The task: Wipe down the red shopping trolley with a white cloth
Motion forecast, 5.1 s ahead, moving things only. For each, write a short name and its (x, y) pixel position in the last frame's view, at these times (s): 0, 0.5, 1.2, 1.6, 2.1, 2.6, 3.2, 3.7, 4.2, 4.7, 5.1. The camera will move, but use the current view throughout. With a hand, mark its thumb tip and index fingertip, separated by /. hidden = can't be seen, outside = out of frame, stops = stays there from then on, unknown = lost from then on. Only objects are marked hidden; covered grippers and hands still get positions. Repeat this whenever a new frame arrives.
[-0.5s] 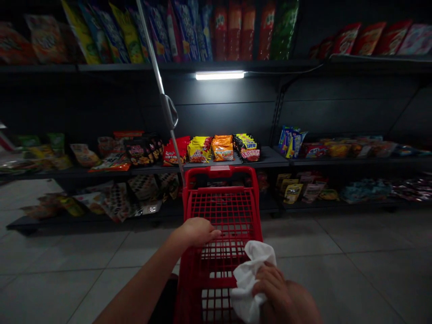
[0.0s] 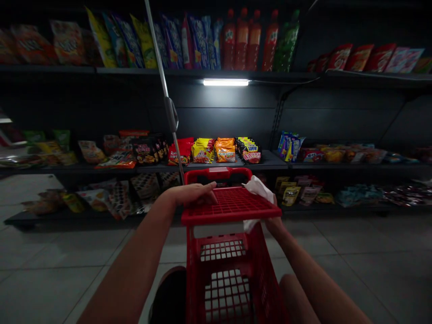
red shopping trolley: (226, 238) (226, 226) (230, 216) (228, 214) (229, 219) (229, 214) (229, 212) (229, 211) (230, 211) (226, 211) (226, 209)
white cloth: (259, 196) (247, 180) (252, 165) (211, 178) (230, 172) (238, 174) (218, 170) (222, 167) (218, 158) (233, 158) (207, 154)
right hand: (262, 206)/(260, 197) (253, 167)/(250, 173) (253, 172)/(255, 159) (214, 189)/(207, 179) (230, 183)/(223, 174) (243, 183)/(236, 173) (221, 174)/(216, 167) (224, 170)/(217, 166) (225, 162)/(221, 152) (240, 159)/(236, 153) (217, 155)/(210, 151)

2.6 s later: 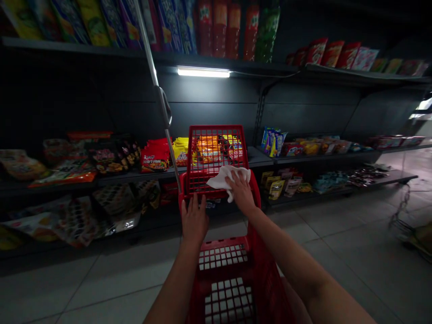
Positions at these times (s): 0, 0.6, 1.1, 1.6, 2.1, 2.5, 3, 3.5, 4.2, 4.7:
white cloth: (228, 179) (204, 176) (209, 173) (203, 162) (221, 161) (190, 159) (193, 156) (209, 155) (204, 183) (210, 184)
right hand: (234, 189)/(226, 179) (209, 181)/(202, 174) (212, 177)/(203, 172) (212, 167)/(207, 156) (229, 162)/(224, 155) (202, 159)/(193, 154) (202, 156)/(195, 149) (217, 159)/(210, 152) (207, 191)/(204, 189) (214, 191)/(210, 190)

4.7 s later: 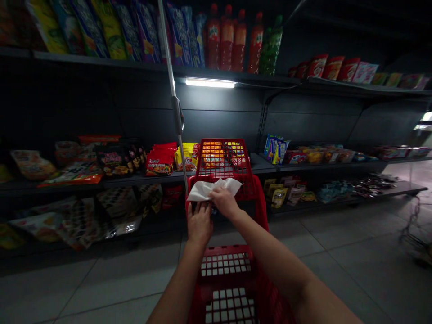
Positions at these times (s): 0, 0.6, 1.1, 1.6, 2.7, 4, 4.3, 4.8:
red shopping trolley: (225, 234) (226, 233) (227, 234) (226, 237) (234, 291) (236, 278) (234, 283) (234, 287)
white cloth: (213, 189) (211, 192) (256, 174) (256, 182) (226, 287) (204, 220) (228, 215) (195, 260)
left hand: (208, 218)/(211, 201) (208, 217)/(212, 201) (208, 216)/(212, 201) (210, 214)/(211, 197) (231, 298)/(230, 279) (232, 299)/(233, 300) (230, 304)/(233, 301) (230, 303)/(231, 299)
right hand: (217, 196)/(213, 195) (214, 197)/(211, 196) (259, 178)/(256, 173) (255, 178)/(252, 175) (241, 289)/(223, 278) (209, 223)/(203, 219) (232, 219)/(225, 217) (199, 263)/(193, 262)

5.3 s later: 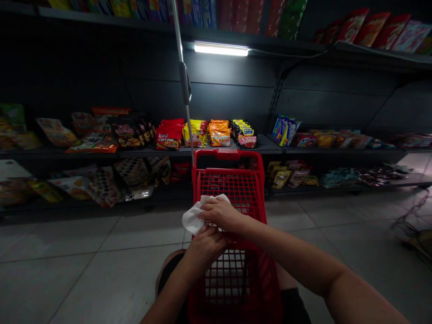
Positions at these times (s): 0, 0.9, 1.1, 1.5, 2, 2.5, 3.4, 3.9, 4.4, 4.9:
white cloth: (200, 213) (242, 205) (232, 204) (247, 211) (234, 220) (215, 218) (236, 232) (258, 191) (253, 231) (248, 179)
right hand: (204, 219)/(199, 216) (247, 213)/(242, 215) (235, 214)/(229, 214) (255, 219)/(250, 219) (237, 233)/(230, 236) (210, 226)/(202, 228) (226, 235)/(221, 232) (257, 183)/(258, 182) (254, 244)/(241, 231) (254, 179)/(248, 172)

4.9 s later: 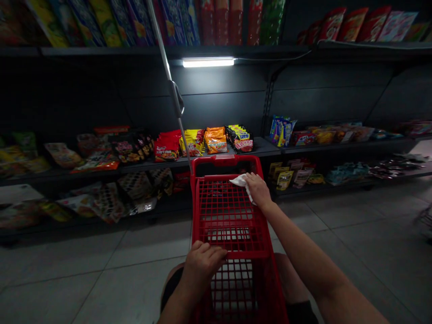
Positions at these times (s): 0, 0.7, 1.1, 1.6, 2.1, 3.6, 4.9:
white cloth: (243, 184) (221, 196) (224, 184) (248, 195) (254, 205) (226, 214) (225, 208)
right hand: (249, 184)/(242, 178) (210, 211)/(203, 213) (208, 187)/(204, 178) (248, 191)/(242, 183) (255, 209)/(249, 207) (223, 214)/(213, 210) (226, 207)/(223, 206)

